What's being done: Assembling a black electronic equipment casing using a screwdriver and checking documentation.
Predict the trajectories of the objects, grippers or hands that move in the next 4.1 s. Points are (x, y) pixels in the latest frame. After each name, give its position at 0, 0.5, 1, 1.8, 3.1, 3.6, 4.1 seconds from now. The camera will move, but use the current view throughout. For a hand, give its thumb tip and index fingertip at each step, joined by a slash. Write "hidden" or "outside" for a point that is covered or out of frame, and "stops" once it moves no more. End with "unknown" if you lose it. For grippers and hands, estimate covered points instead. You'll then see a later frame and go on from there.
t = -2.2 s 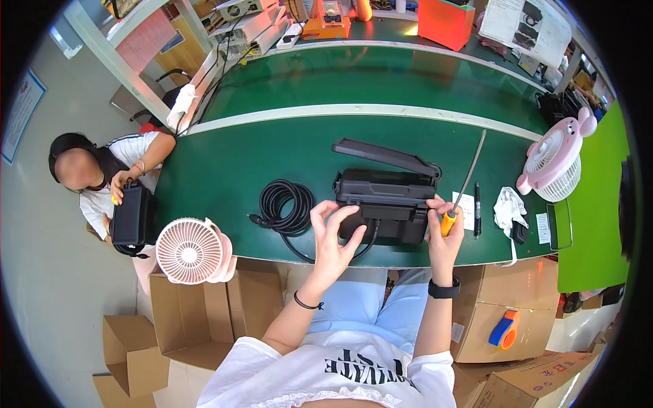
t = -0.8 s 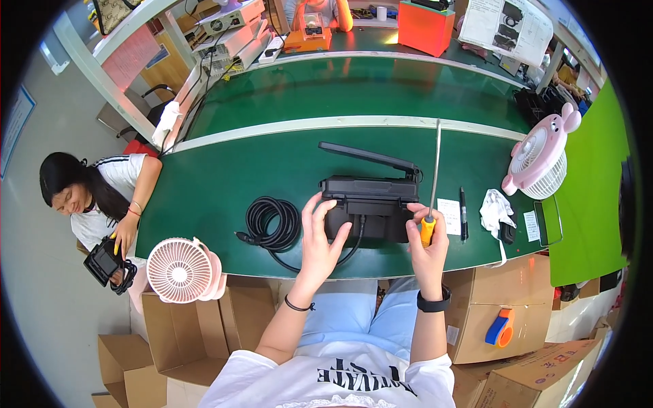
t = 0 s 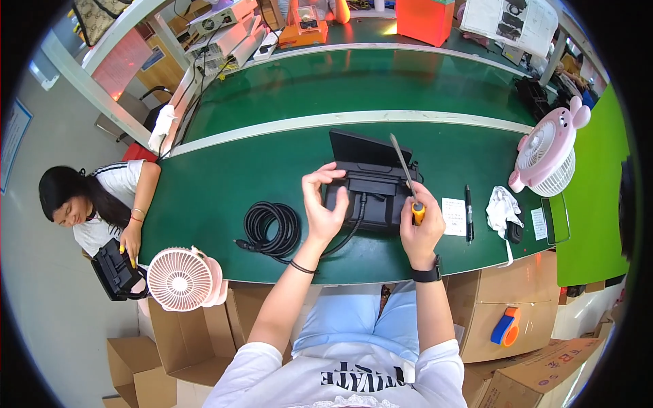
yellow-handled screwdriver: (415, 202) (428, 209) (427, 210) (415, 267) (381, 280) (369, 281) (367, 278)
left hand: (345, 189)/(329, 177) (331, 186)/(322, 195) (328, 189)/(324, 199) (384, 188)/(381, 155) (356, 162)/(364, 158) (357, 166)/(366, 159) (353, 169)/(363, 160)
right hand: (406, 200)/(414, 197) (417, 204)/(418, 205) (417, 206)/(416, 207) (414, 280)/(421, 257) (387, 286)/(382, 262) (365, 290)/(370, 263) (360, 290)/(369, 265)

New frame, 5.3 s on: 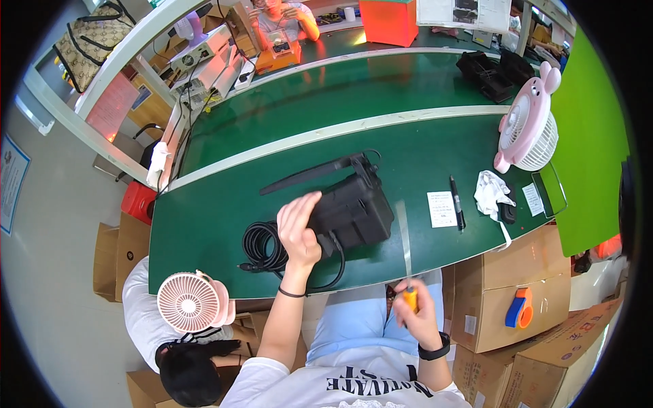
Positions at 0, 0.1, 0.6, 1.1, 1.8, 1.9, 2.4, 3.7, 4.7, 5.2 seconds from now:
black equipment casing with hinged panel: (345, 207) (352, 215) (362, 233) (368, 229) (360, 225) (372, 223) (325, 219) (193, 221) stops
coiled black cable: (265, 246) (265, 246) (265, 246) (265, 246) (239, 247) (308, 239) (362, 225) (173, 203) stops
yellow-handled screwdriver: (409, 286) (433, 268) (452, 243) (450, 234) (441, 240) (434, 242) (428, 245) (409, 205) (380, 220) (391, 218)
left hand: (311, 229)/(319, 196) (332, 245)/(335, 212) (357, 276)/(358, 269) (314, 283)/(317, 288) (286, 278)/(254, 262) (330, 281)/(313, 251) (395, 268)/(397, 256) (354, 192)/(356, 180) (378, 230)/(385, 202) (387, 228)/(391, 197)
right hand: (394, 301)/(398, 288) (415, 277)/(422, 265) (425, 242)/(442, 234) (433, 235)/(444, 223) (421, 240)/(433, 229) (413, 242)/(427, 232) (418, 245)/(421, 229) (397, 214)/(401, 197) (383, 231)/(391, 211) (378, 240)/(383, 226)

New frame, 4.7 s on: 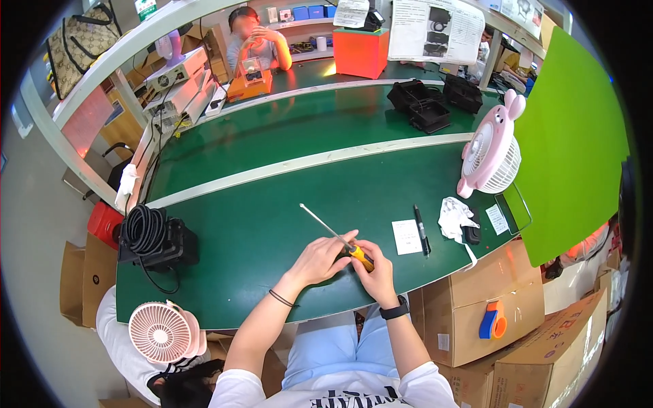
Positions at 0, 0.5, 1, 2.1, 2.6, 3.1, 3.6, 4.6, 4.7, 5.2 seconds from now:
yellow-handled screwdriver: (349, 248) (359, 246) (359, 246) (376, 243) (362, 247) (359, 248) (357, 248) (359, 239) (360, 236) (354, 243)
left hand: (347, 257)/(353, 230) (356, 255)/(360, 226) (356, 254)/(359, 225) (357, 253)/(359, 246) (158, 306)/(144, 298) (168, 311)/(146, 310) (191, 288)/(186, 281) (347, 249)/(351, 231) (354, 253)/(361, 231) (365, 264)/(370, 248)
right hand: (352, 259)/(359, 239) (347, 267)/(352, 254) (350, 267)/(354, 254) (363, 255)/(368, 247) (353, 261)/(362, 258) (352, 262)/(363, 260) (350, 263)/(361, 261) (358, 254)/(364, 235) (361, 252)/(368, 231) (424, 229)/(427, 219)

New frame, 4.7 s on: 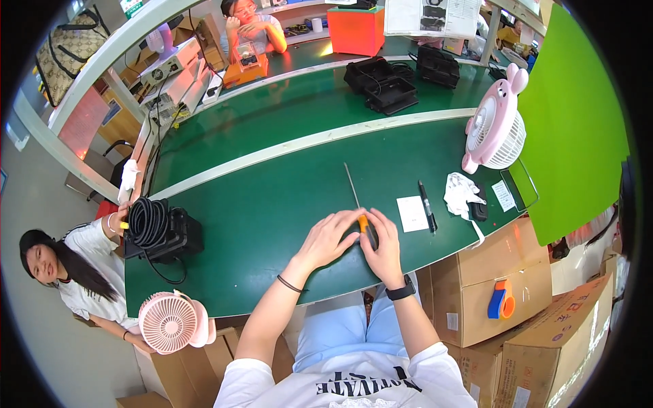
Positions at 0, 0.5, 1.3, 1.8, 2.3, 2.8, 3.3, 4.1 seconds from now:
black pen: (426, 206) (428, 199) (445, 216) (447, 216) (440, 218) (448, 215) (456, 219) (433, 215)
folded white paper note: (412, 213) (412, 213) (412, 213) (412, 213) (413, 214) (421, 228) (417, 220) (419, 209)
left hand: (357, 235)/(363, 213) (369, 245)/(373, 229) (414, 258)/(418, 240) unknown
right hand: (364, 234)/(371, 212) (428, 209)/(430, 198) (437, 208)/(443, 204) (428, 221)/(443, 217) (423, 223)/(436, 220) (435, 216)/(442, 213) (443, 215)/(447, 219) (426, 215)/(424, 207)

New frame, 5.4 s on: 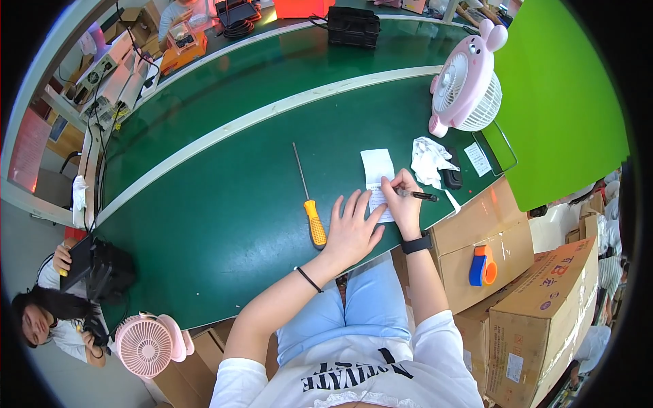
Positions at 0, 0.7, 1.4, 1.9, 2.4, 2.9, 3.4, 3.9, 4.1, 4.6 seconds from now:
black pen: (414, 195) (416, 193) (402, 205) (415, 195) (417, 189) stops

